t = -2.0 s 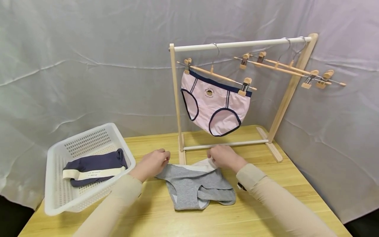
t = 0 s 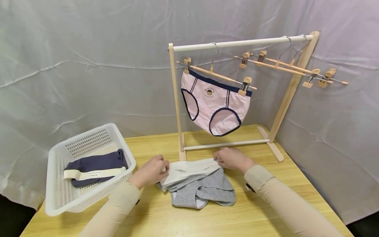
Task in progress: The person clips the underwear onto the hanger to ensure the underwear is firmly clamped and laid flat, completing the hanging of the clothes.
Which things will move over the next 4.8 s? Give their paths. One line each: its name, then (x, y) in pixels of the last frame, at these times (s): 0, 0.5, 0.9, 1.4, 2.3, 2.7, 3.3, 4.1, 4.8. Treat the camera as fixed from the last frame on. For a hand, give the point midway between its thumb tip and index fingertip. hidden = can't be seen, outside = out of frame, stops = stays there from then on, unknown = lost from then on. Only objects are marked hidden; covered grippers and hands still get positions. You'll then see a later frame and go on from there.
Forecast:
gray underwear with white waistband: (198, 184) (197, 183) (196, 182) (195, 180) (197, 184) (197, 184) (197, 185) (197, 183) (201, 191)
left hand: (169, 172) (164, 168) (159, 162) (154, 160) (161, 173) (164, 178) (161, 178) (156, 173) (163, 176)
right hand: (219, 162) (222, 164) (222, 161) (221, 156) (220, 165) (222, 167) (223, 168) stops

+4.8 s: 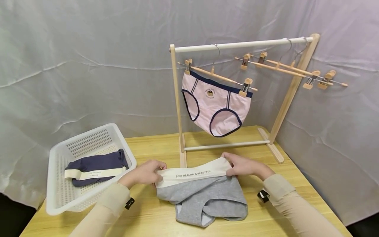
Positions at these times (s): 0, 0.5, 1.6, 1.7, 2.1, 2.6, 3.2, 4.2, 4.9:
left hand: (163, 176) (167, 160) (177, 179) (179, 180) (178, 179) (173, 184) (167, 183) (168, 206) (167, 195)
right hand: (226, 168) (227, 157) (230, 187) (230, 187) (231, 188) (231, 188) (231, 189) (232, 189) (234, 189)

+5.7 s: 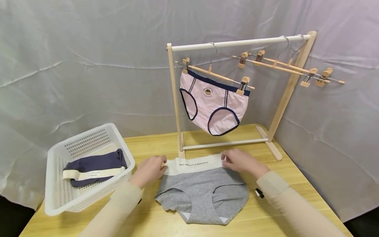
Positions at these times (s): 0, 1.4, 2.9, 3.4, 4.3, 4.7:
left hand: (167, 168) (179, 185) (180, 178) stops
right hand: (224, 164) (220, 178) (216, 176) (235, 147) (311, 71) (307, 77)

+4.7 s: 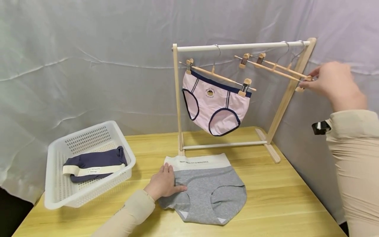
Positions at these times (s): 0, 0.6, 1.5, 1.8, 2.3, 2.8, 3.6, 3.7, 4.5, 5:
wooden clip hanger: (274, 70) (267, 71) (265, 71) (266, 69) (269, 67) (270, 74) (273, 74) (273, 75) (260, 86) (242, 102)
right hand: (306, 81) (293, 86) (283, 82) (286, 81) (291, 81) (296, 87) (302, 91) (302, 91) (295, 98) (276, 111)

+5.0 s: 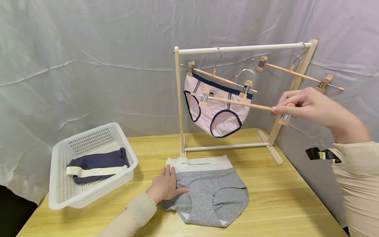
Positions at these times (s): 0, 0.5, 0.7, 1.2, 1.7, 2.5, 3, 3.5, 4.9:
wooden clip hanger: (243, 103) (223, 125) (218, 131) (211, 141) (201, 151) (196, 151) (195, 155) stops
right hand: (277, 113) (253, 130) (248, 136) (241, 146) (226, 153) (215, 152) (213, 154) (213, 152) (204, 154)

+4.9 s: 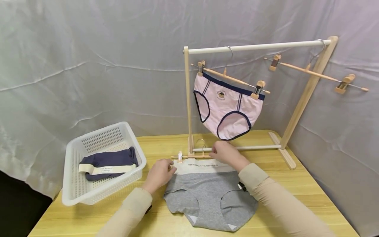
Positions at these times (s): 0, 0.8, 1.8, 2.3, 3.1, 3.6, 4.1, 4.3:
left hand: (176, 167) (174, 163) (172, 162) (172, 163) (172, 162) stops
right hand: (212, 156) (184, 155) (178, 150) (176, 149) (176, 147) (176, 148) stops

